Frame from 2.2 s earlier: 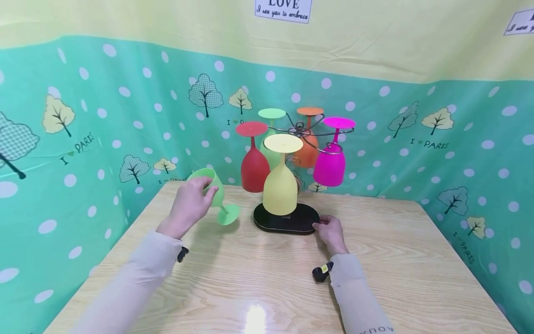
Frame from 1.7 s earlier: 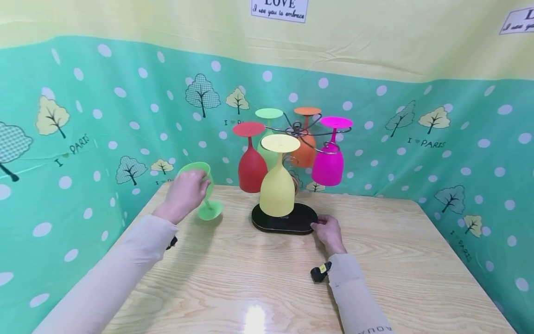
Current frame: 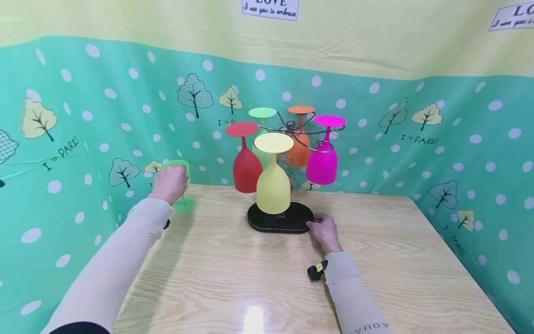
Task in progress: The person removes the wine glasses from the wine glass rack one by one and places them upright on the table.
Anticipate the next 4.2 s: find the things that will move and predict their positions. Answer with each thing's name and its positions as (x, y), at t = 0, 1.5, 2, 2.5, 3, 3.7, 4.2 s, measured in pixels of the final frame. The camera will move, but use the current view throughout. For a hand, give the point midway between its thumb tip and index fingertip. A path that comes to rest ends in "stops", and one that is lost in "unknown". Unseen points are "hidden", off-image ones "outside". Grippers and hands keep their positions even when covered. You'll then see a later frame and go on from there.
left hand: (179, 178) (215, 189) (226, 200) (233, 207) (239, 212) (243, 217) (245, 217)

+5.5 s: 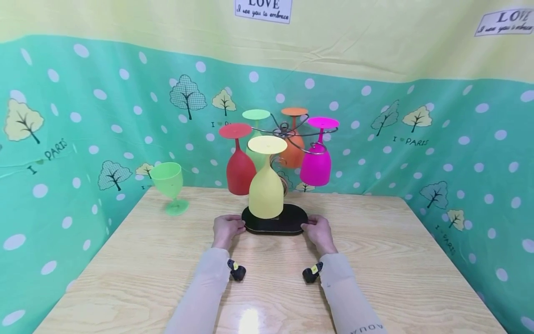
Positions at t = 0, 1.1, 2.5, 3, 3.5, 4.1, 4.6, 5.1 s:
magenta plastic wine glass: (317, 161) (317, 161) (315, 159) (314, 158) (317, 158) (323, 165) (321, 171) (314, 175)
right hand: (303, 223) (355, 158) (318, 126) (315, 124) (320, 124) (335, 126) (333, 132) (325, 133)

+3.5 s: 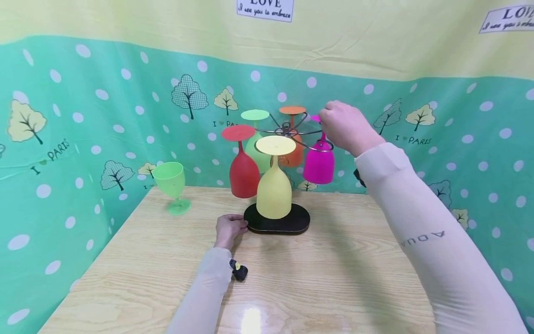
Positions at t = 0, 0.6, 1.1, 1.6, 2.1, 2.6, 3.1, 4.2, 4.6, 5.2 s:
magenta plastic wine glass: (320, 158) (325, 164) (323, 171) (316, 174) (312, 167) (322, 157) (335, 165) (316, 201) (306, 213) (295, 222)
left hand: (242, 222) (242, 222) (242, 222) (242, 222) (242, 222) (242, 222) (242, 222) (241, 221) (246, 224) (259, 238)
right hand: (323, 123) (337, 125) (335, 131) (328, 133) (320, 122) (335, 113) (351, 125) (344, 171) (335, 187) (328, 202)

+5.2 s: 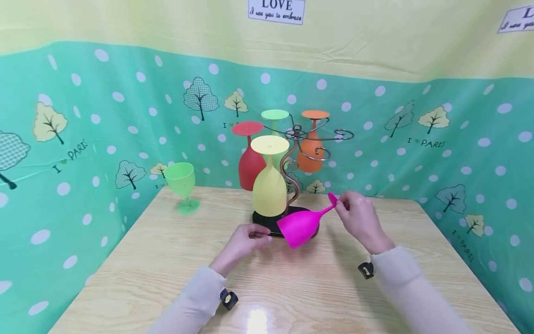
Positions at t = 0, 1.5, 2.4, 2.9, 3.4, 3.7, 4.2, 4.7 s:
magenta plastic wine glass: (304, 224) (268, 232) (235, 210) (225, 197) (214, 190) (213, 187) stops
left hand: (267, 239) (246, 235) (216, 211) (209, 191) (206, 184) (207, 184) (210, 180) (212, 175)
right hand: (337, 204) (305, 229) (316, 227) stops

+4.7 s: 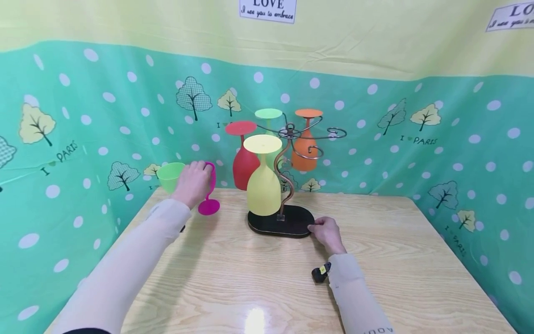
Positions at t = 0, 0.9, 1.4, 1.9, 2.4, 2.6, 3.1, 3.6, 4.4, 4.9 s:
left hand: (206, 175) (225, 202) (236, 217) (245, 221) stops
right hand: (310, 227) (309, 228) (310, 228) (310, 228) (310, 227) (310, 227) (315, 215) (349, 141) (312, 116) (307, 127)

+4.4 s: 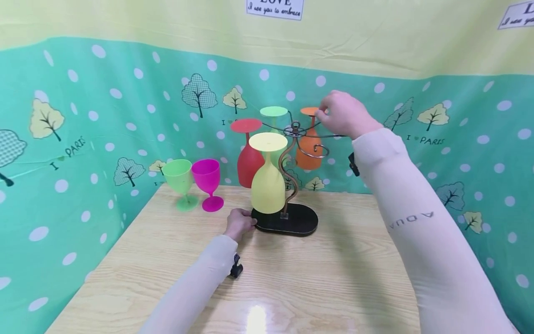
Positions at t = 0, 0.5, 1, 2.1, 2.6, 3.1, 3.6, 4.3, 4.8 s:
orange plastic wine glass: (310, 146) (309, 146) (308, 148) (317, 152) (310, 152) (303, 150) (309, 147) (334, 141) (349, 151)
right hand: (318, 115) (313, 126) (315, 129) (320, 111) (308, 113) (301, 113) (307, 109) (349, 109) (365, 115)

